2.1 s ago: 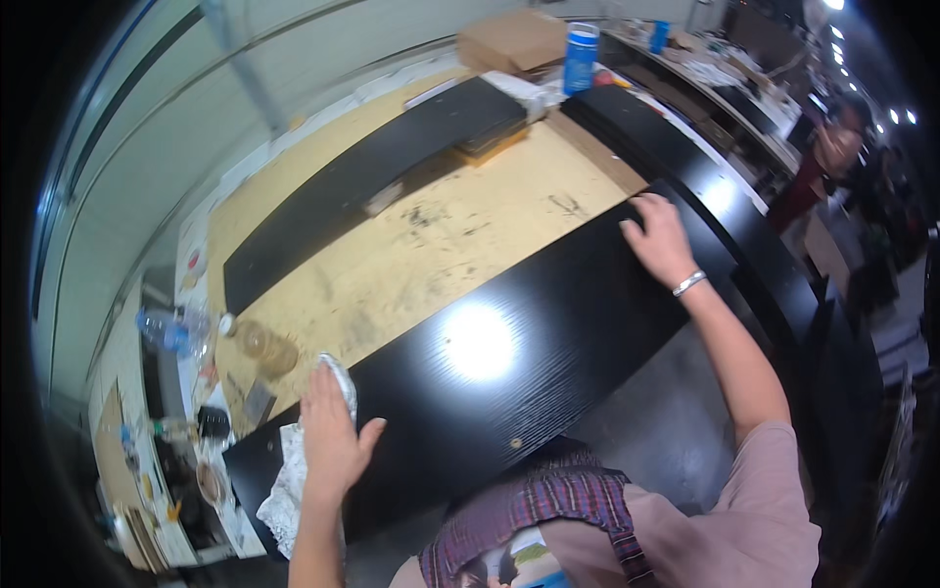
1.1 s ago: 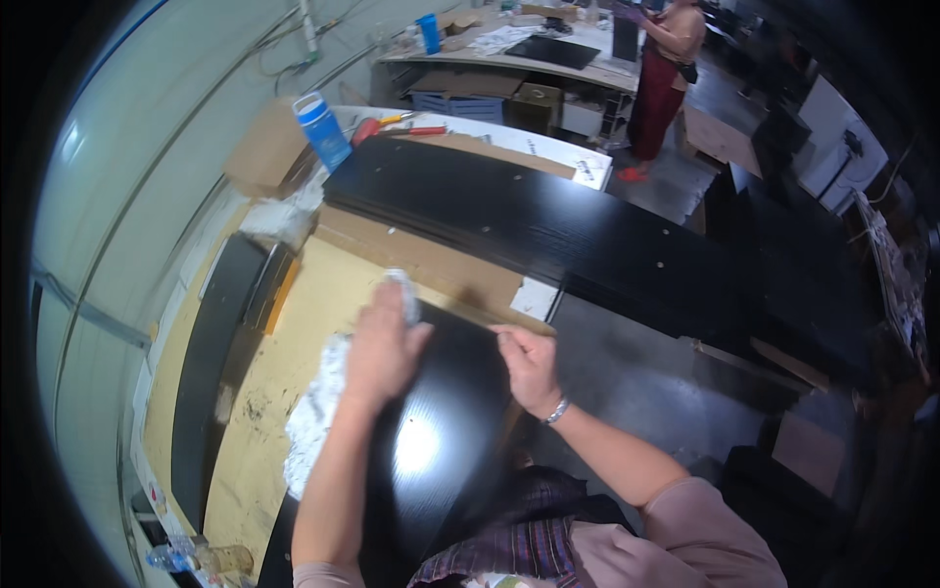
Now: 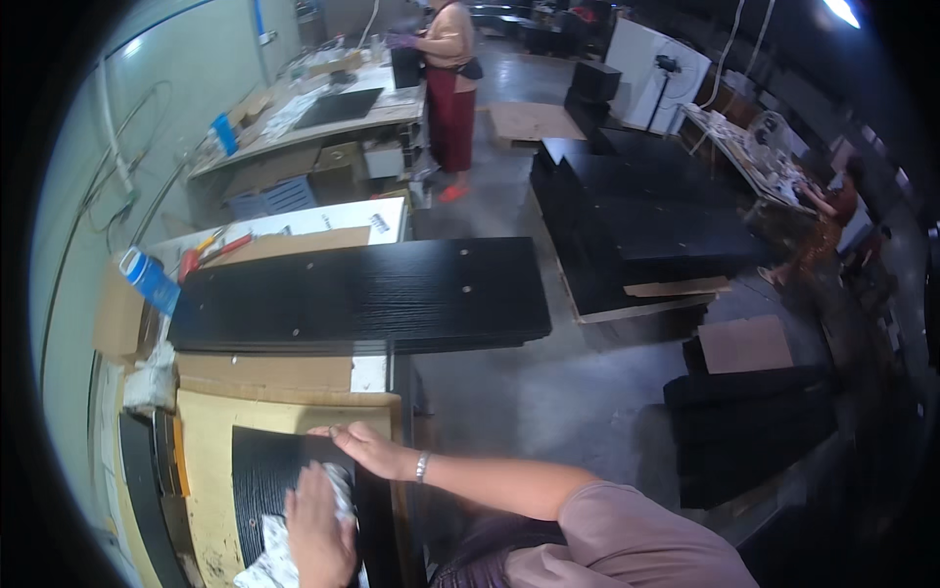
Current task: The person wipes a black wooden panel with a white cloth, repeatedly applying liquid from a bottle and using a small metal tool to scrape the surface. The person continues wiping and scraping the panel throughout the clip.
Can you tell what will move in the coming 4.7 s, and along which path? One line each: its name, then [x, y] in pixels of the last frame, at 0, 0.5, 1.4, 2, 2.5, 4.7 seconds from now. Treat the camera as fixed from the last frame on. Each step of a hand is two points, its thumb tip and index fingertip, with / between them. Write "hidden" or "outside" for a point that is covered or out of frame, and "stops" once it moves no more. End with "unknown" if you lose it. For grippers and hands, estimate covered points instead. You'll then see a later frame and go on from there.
black wooden panel: [301, 529] [301, 537] [329, 555] [322, 557] [309, 578] outside
stained white cloth: [286, 537] [339, 566] [270, 561] [277, 580] outside [358, 552]
left hand: [347, 520]/[323, 474] outside/[332, 558] [293, 468]/[257, 436] [287, 484]/[263, 461] outside [377, 506]/[357, 467]
right hand: [328, 431]/[311, 432] [323, 426]/[309, 428] [343, 426]/[324, 425] [347, 437]/[324, 436] [349, 430]/[327, 431] [352, 404]/[331, 419]

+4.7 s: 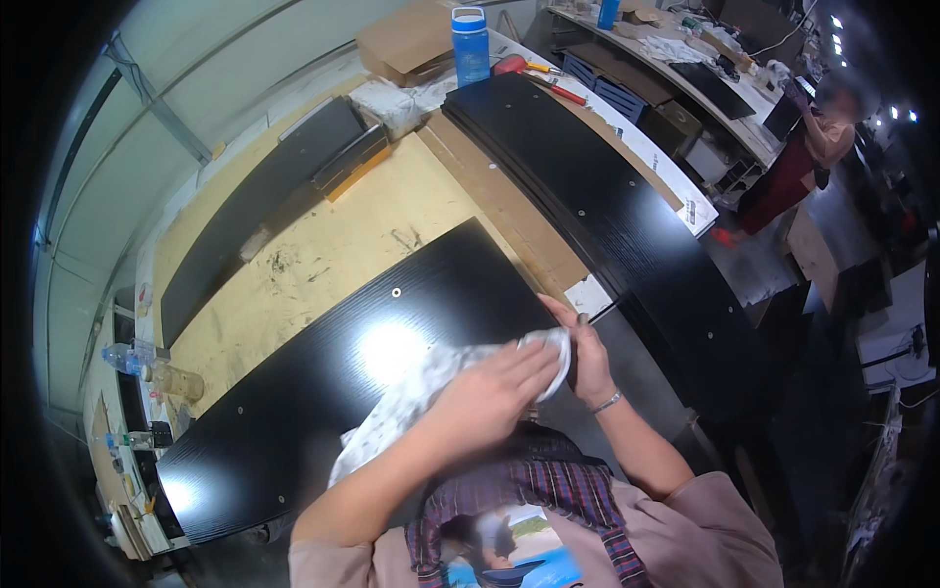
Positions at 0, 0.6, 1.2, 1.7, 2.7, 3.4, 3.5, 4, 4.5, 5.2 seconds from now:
black wooden panel: [367, 390] [376, 382] [321, 421] [276, 440] [290, 418] [292, 417] [294, 415] [305, 414] [309, 410] [304, 419]
stained white cloth: [426, 390] [409, 411] [292, 528] [245, 496] [202, 515] stops
small metal scraper blade: hidden hidden hidden hidden [194, 527] [196, 526] [195, 525] [200, 519] [182, 487] [160, 439]
left hand: [512, 393]/[540, 356] [480, 414]/[509, 375] [264, 531]/[250, 518] [246, 444]/[221, 417] [202, 521]/[202, 519] [205, 516]/[207, 516] [204, 518]/[205, 517] [201, 518]/[195, 515] [170, 480]/[165, 471] [164, 447]/[164, 444]
right hand: [582, 312]/[544, 297] [571, 341]/[557, 327] [596, 307]/[580, 297] [349, 420]/[322, 396] [339, 408]/[322, 383] [339, 405]/[326, 379] [342, 405]/[329, 377] [352, 404]/[341, 373] [361, 398]/[346, 369] [359, 409]/[339, 379]

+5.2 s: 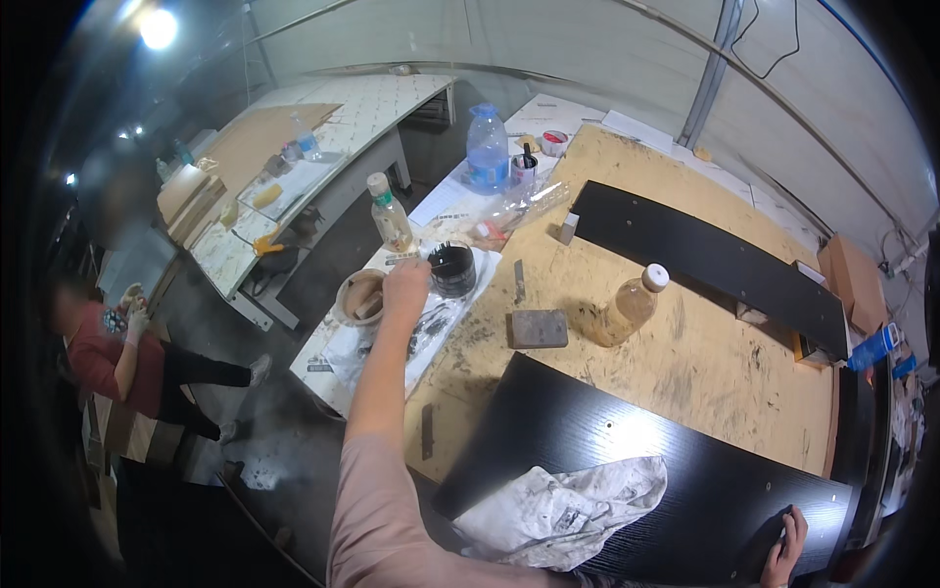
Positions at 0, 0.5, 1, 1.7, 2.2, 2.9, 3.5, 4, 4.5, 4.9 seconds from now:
black wooden panel: [654, 473] [657, 479] [661, 473] [662, 473] [660, 472] [673, 491] [673, 491] [673, 491] [739, 498] [755, 511]
stained white cloth: [566, 512] [566, 512] [566, 512] [566, 512] [566, 512] [566, 512] [566, 512] [569, 484] [734, 499] [784, 503]
small metal scraper blade: [432, 262] [372, 325] [373, 349] [373, 355] [374, 358] [646, 400] [753, 509] [787, 556] [800, 578] outside
left hand: [425, 273]/[426, 271] [364, 330]/[361, 331] [362, 355]/[360, 356] [365, 360]/[361, 362] [369, 361]/[371, 365] [600, 433]/[607, 414] [713, 532]/[707, 516] [637, 507]/[647, 463] [738, 521]/[769, 484] [788, 507]/[806, 482]
right hand: [782, 539]/[787, 513] [782, 536]/[788, 513] [781, 536]/[789, 512] [782, 537]/[788, 512] [782, 538]/[788, 512] [753, 512]/[751, 502] [719, 533]/[713, 529] [767, 551]/[765, 555] [797, 585]/[796, 582] outside

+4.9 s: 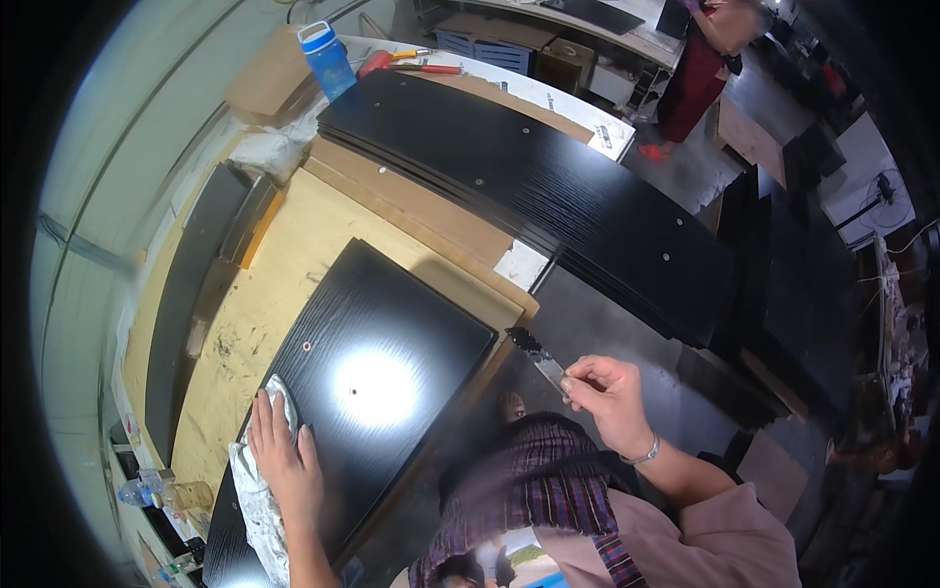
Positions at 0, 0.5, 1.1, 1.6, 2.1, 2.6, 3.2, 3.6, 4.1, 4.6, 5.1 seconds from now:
black wooden panel: [345, 419] [345, 424] [344, 422] [345, 422] [343, 424] [342, 425] [342, 427] [336, 424] [331, 439] [331, 439] [346, 431]
stained white cloth: [258, 485] [260, 484] [259, 481] [259, 481] [259, 481] [258, 482] [258, 483] [263, 498] [254, 528] [261, 543] [295, 502]
small metal scraper blade: [540, 360] [532, 357] [532, 356] [536, 353] [532, 352] [531, 356] [537, 347] [528, 334] [366, 461] [236, 580] outside
right hand: [562, 383]/[560, 380] [560, 380]/[561, 380] [558, 377]/[560, 379] [560, 374]/[561, 374] [558, 373]/[558, 373] [560, 375]/[561, 375] [562, 369]/[565, 370] [551, 362]/[553, 362] [379, 484]/[381, 480] [299, 521]/[271, 507] [314, 485]/[289, 465]

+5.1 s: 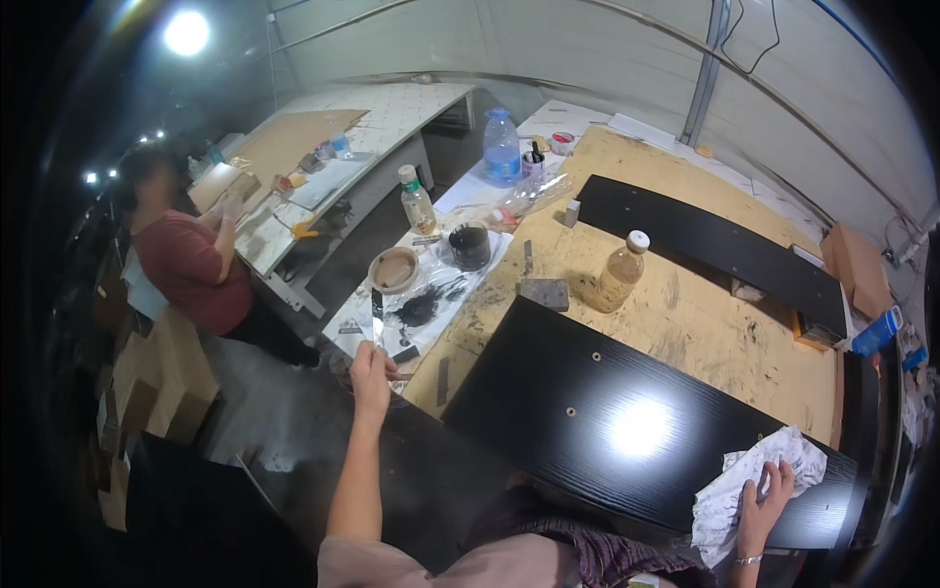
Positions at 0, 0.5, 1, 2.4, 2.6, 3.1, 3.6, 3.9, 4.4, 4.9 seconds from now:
black wooden panel: [646, 434] [666, 439] [662, 442] [637, 440] [616, 443] [644, 432] [648, 435] [650, 424] [658, 422] [679, 396]
stained white cloth: [749, 485] [756, 488] [756, 490] [743, 490] [743, 473] [774, 478] [807, 562] [868, 503] [848, 498] [850, 485]
small metal scraper blade: [378, 319] [399, 304] [399, 333] hidden hidden hidden hidden hidden hidden hidden
left hand: [387, 346]/[393, 356] [388, 327]/[386, 331] [384, 344]/[382, 346] [512, 334]/[510, 335] [616, 387]/[617, 388] [708, 430]/[736, 401] [710, 426]/[734, 397] [708, 422]/[728, 391] [713, 419]/[734, 390] [718, 415]/[735, 385]
right hand: [753, 493]/[770, 471] [759, 493]/[774, 471] [761, 496]/[775, 474] [752, 490]/[758, 483] [723, 474]/[731, 478] [749, 478]/[778, 449] [825, 555]/[827, 556] [860, 511]/[865, 510] [859, 452]/[859, 452] [856, 442]/[858, 440]

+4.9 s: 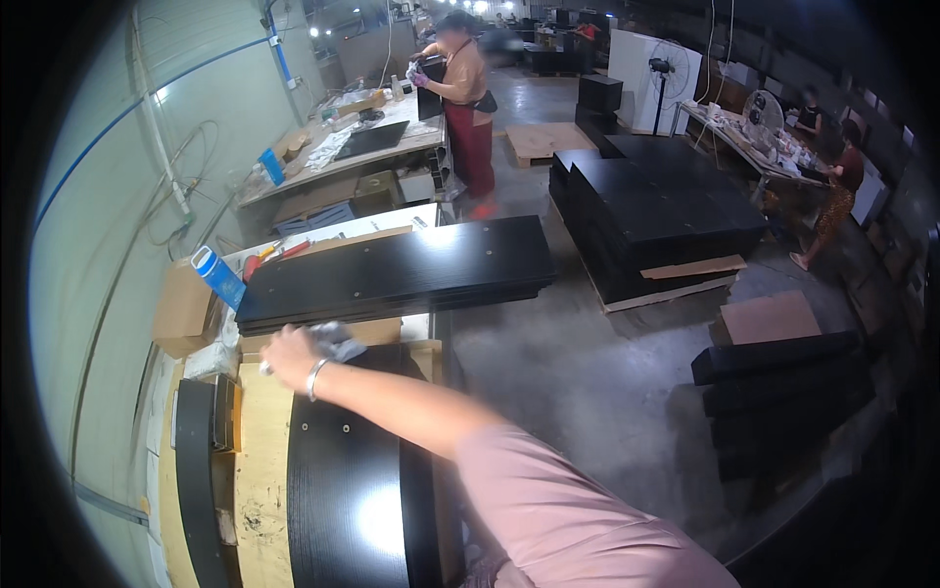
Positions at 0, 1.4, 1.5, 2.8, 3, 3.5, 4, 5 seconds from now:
black wooden panel: [352, 522] outside outside [361, 545] [348, 545] [349, 527] [349, 521] [371, 526]
stained white cloth: [326, 344] hidden hidden [311, 459] [309, 406] [330, 338] stops
right hand: [278, 373]/[277, 365] [349, 494]/[321, 480] [350, 491]/[323, 476] [308, 511]/[286, 491] [300, 456]/[301, 445] [306, 345]/[310, 336] [310, 363]/[315, 354] [313, 357]/[317, 350]

